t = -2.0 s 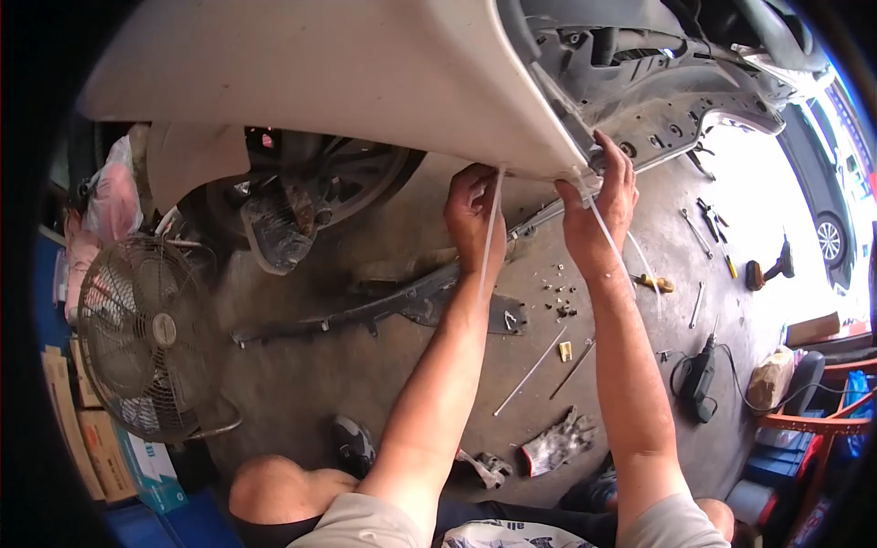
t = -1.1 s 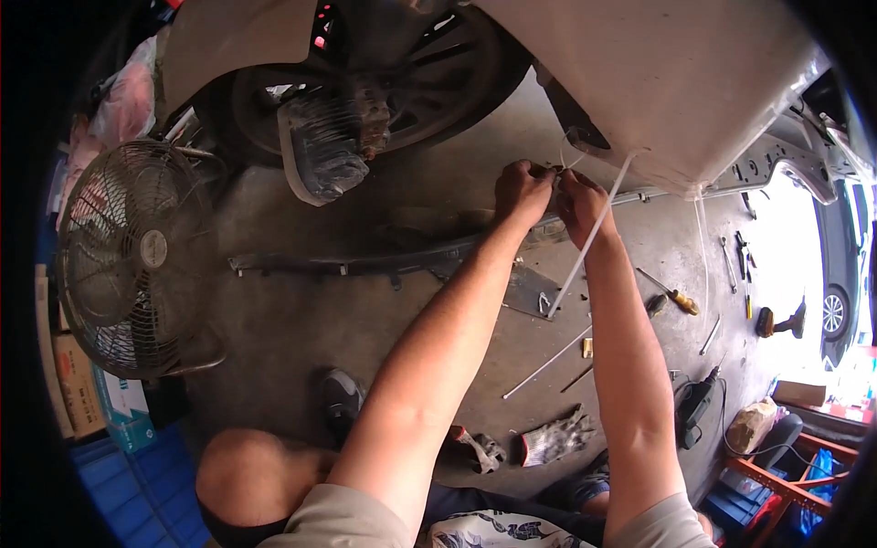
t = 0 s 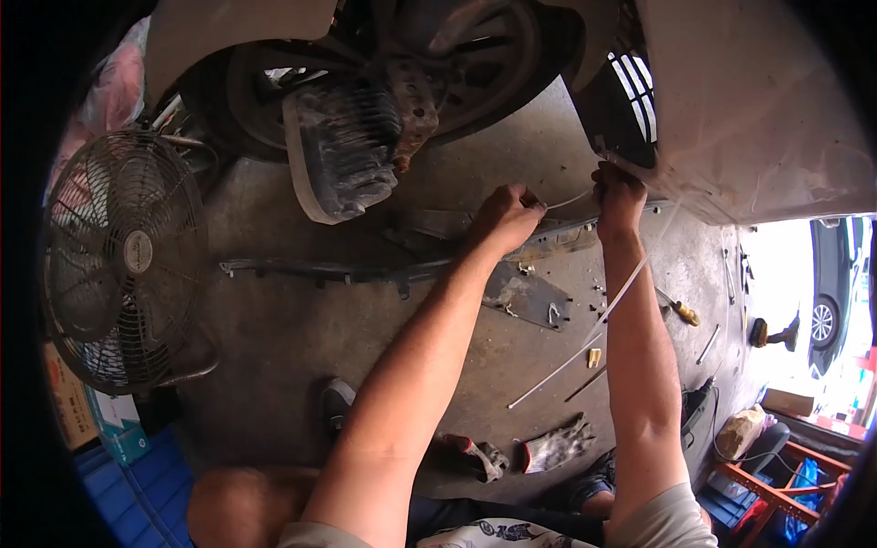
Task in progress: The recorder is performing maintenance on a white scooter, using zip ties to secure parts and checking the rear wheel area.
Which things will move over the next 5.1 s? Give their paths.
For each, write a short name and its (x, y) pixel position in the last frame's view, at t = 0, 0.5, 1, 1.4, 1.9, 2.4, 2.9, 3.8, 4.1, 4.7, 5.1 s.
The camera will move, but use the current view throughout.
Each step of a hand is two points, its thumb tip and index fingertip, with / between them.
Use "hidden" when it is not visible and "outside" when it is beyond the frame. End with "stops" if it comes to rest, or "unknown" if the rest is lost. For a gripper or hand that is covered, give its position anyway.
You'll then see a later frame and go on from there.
thin white zip tie: (569, 200) (604, 178) (576, 239) (564, 246) hidden hidden hidden (578, 196) (576, 207) (584, 216) (584, 216)
left hand: (539, 207)/(530, 207) (605, 167)/(595, 164) (610, 154)/(602, 151) (605, 157)/(600, 153) (607, 154)/(602, 149) (612, 152)/(602, 148) (616, 156)/(599, 143) (582, 151)/(592, 152) (588, 148)/(596, 149) (638, 185)/(628, 155) (623, 174)/(616, 151)
right hand: (605, 164)/(600, 163) (590, 184)/(579, 186) (587, 187)/(584, 188) (581, 187)/(573, 190) (564, 196)/(574, 196) (562, 198)/(570, 200) (556, 198)/(567, 196) (632, 203)/(630, 185) (642, 196)/(638, 171) (682, 229)/(701, 199) (678, 226)/(714, 216)

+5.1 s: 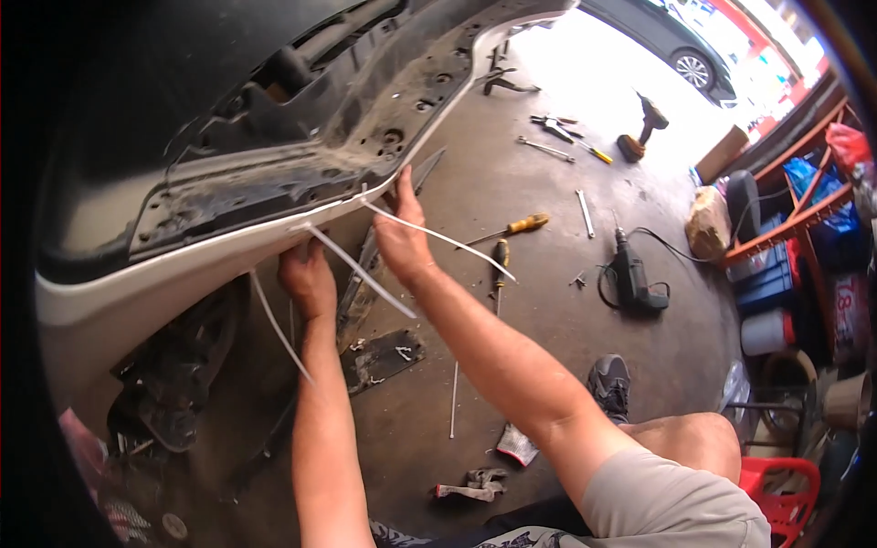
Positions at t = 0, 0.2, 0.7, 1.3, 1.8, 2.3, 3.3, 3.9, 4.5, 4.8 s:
left hand: (322, 233)/(306, 225) (319, 233)/(303, 223) (339, 251)/(314, 235) (270, 283)/(283, 265) (251, 274)/(264, 270) (296, 261)/(284, 248) (299, 239)/(285, 228) (280, 299)/(269, 295) (384, 367)/(367, 358) (506, 407)/(486, 399)
right hand: (384, 216)/(413, 164) (378, 223)/(408, 167) (388, 260)/(390, 219) (335, 300)/(322, 308) (287, 323)/(280, 334) (306, 279)/(305, 273) (302, 300)/(302, 291) (423, 265)/(413, 268) (410, 288)/(402, 295) (446, 304)/(434, 309)

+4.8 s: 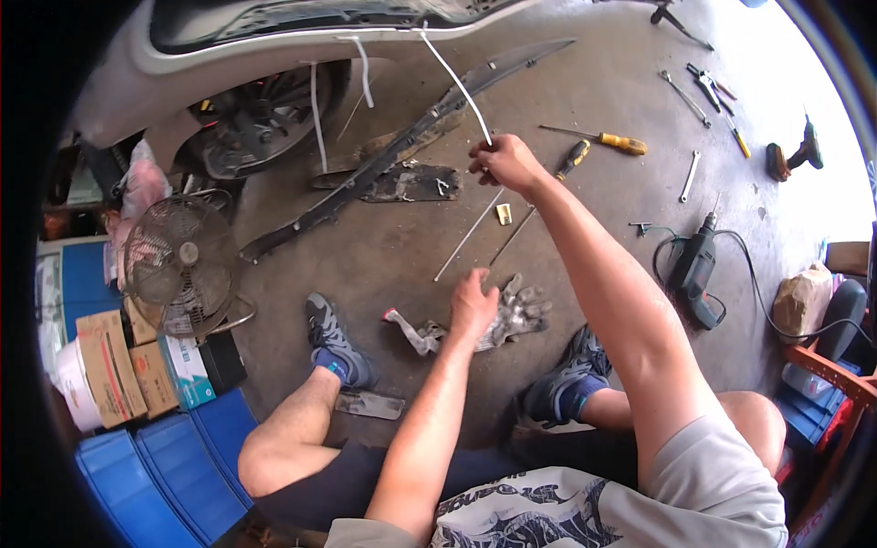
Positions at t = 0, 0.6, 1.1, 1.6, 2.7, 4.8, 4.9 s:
grey work glove with red cuff: (518, 312) (491, 267) (509, 258) (511, 245) (479, 289) (539, 291) (549, 300)
grey work glove with red cuff: (417, 333) (417, 333) (417, 333) (434, 318) (460, 296) (549, 308) (556, 320)
left hand: (495, 289)/(484, 270) (483, 271)/(475, 265) (459, 301)/(447, 295) (435, 315)/(425, 319) (460, 295)/(453, 292) (541, 304)/(541, 287) (539, 300)/(545, 289)
right hand: (480, 155)/(471, 157) (532, 257)/(533, 263) (508, 250)/(513, 243) (503, 244)/(521, 228) (683, 200)/(681, 197) (559, 325)/(560, 287) (568, 308)/(570, 289)

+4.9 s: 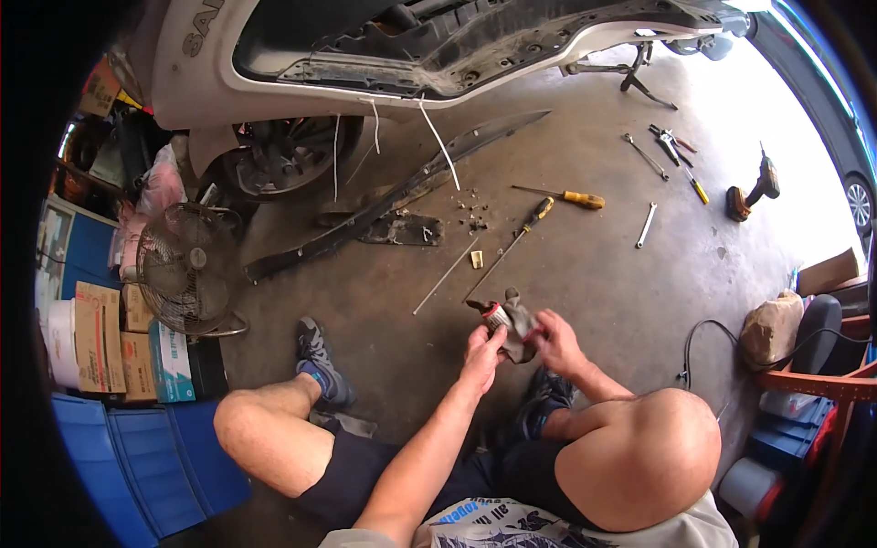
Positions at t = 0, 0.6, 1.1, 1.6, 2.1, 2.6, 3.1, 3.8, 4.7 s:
grey work glove with red cuff: (511, 326) (473, 304) (524, 284) (533, 340) (520, 319) (512, 325) (533, 304) (520, 325) (517, 289)
grey work glove with red cuff: (517, 342) (602, 317) (534, 337) (551, 380) hidden hidden hidden hidden (530, 323)
left hand: (503, 328)/(509, 320) (457, 316)/(462, 300) (521, 348)/(523, 338) (527, 367)/(536, 357) (528, 337)/(516, 326) (507, 327)/(506, 327) (517, 318)/(515, 321) (519, 333)/(514, 330) (488, 284)/(510, 273)
right hand: (529, 335)/(530, 318) (615, 301)/(611, 304) (552, 296)/(546, 292) (555, 346)/(548, 342) (526, 342)/(533, 318) (531, 347)/(526, 321) (534, 320)/(538, 316) (529, 327)/(532, 324) (519, 321)/(530, 317)

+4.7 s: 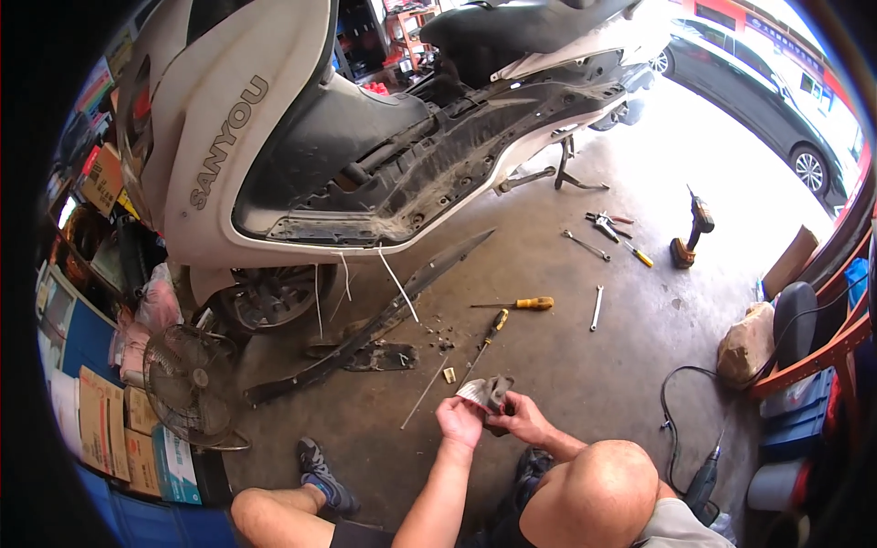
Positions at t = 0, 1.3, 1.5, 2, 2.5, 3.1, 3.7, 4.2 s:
grey work glove with red cuff: (484, 393) (480, 415) (471, 405) hidden hidden hidden hidden hidden
grey work glove with red cuff: (499, 419) (490, 447) (486, 449) (484, 456) (501, 420) (503, 428) (491, 383) hidden
left hand: (458, 394)/(476, 381) (482, 387)/(493, 389) (477, 378)/(488, 381) (485, 376)/(494, 386) (463, 391)/(470, 401) (491, 422)/(493, 431) (518, 413)/(512, 424) (570, 404)/(557, 404)
right hand: (489, 419)/(499, 414) (476, 441)/(485, 435) (473, 449)/(482, 442) (479, 445)/(485, 444) (500, 406)/(505, 408) (511, 404)/(511, 398) (491, 392)/(479, 376) (509, 391)/(491, 384)

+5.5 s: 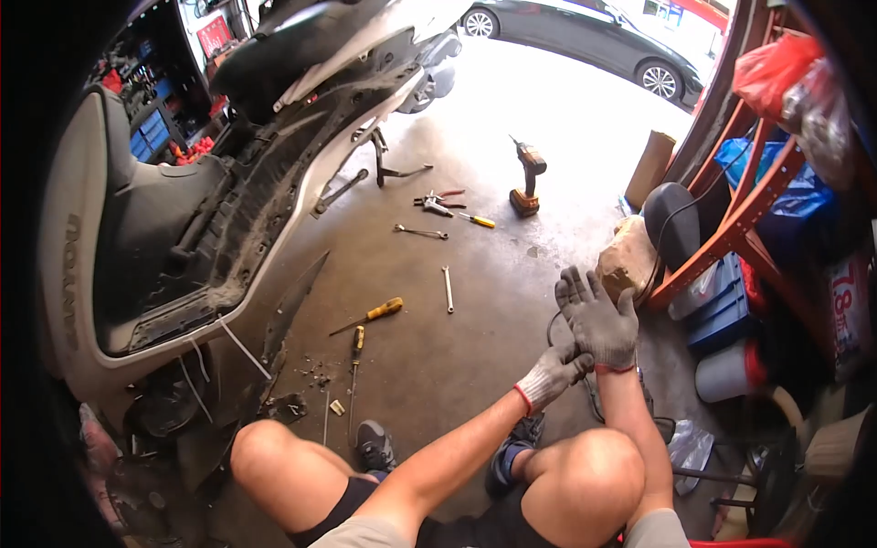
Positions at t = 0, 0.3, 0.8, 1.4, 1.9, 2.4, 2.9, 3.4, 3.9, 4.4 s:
orange and black cordless impact wrench: (528, 179) (528, 179) (535, 178) (585, 299) (624, 353) (631, 294) (606, 316) (609, 330) (605, 321) hidden
left hand: (592, 356)/(593, 362) (566, 352)/(567, 351) (471, 317)/(468, 292) (464, 318)/(464, 295) (336, 394)/(334, 382) outside outside outside outside (369, 163)/(361, 200)
right hand: (636, 283)/(599, 268) (553, 273)/(553, 277) (521, 155)/(536, 153) (578, 292)/(598, 259) (623, 338)/(652, 326) (629, 278)/(653, 274) (605, 302)/(629, 288) (610, 321)/(637, 308) (635, 346)/(652, 344) (634, 179)/(646, 193)

